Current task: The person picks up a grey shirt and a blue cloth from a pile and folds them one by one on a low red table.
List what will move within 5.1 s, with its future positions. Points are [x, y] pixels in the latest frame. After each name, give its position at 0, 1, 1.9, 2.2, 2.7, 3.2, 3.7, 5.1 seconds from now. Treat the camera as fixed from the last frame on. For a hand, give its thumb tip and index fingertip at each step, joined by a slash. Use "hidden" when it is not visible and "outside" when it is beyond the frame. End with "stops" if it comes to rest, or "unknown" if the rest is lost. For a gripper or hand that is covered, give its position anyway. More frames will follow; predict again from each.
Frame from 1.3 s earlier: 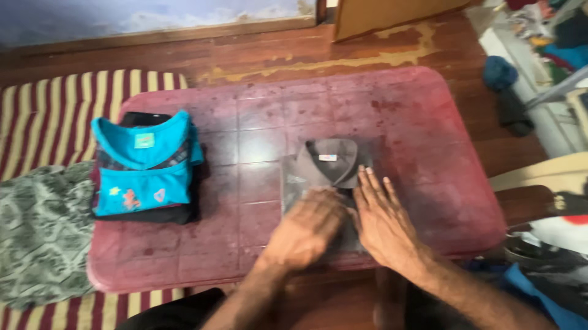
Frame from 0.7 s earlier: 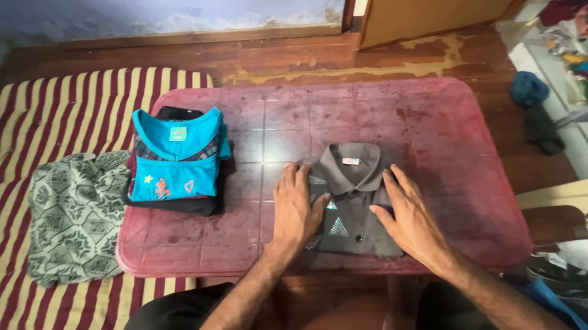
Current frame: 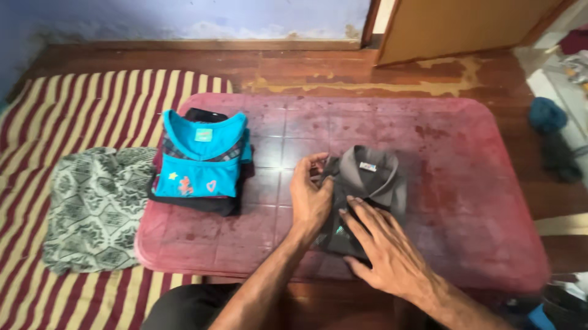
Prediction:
grey collared shirt: [362, 202] [330, 182] [328, 182] [287, 151] [219, 150] [216, 155] stops
left hand: [329, 179]/[323, 157] [279, 170]/[317, 154] [292, 177]/[292, 149] [233, 165]/[234, 124] [162, 157]/[144, 126] [201, 143]/[178, 118] [233, 160]/[191, 122] outside
right hand: [350, 253]/[346, 209] [335, 238]/[327, 206] [340, 190]/[331, 190] [302, 169]/[303, 158] [241, 153]/[256, 127] [227, 160]/[226, 130] [224, 176]/[235, 134] outside

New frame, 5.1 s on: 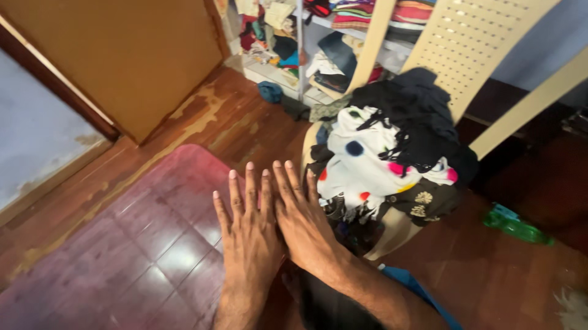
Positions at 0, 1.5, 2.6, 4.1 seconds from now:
navy blue cloth: [423, 97] [472, 93] [141, 237] [97, 285]
left hand: [273, 216]/[264, 172] [425, 152]/[421, 107] [121, 257]/[117, 237] [111, 293]/[98, 272]
right hand: [290, 228]/[276, 179] [443, 124]/[463, 110] [180, 215]/[181, 192] [164, 243]/[162, 245]

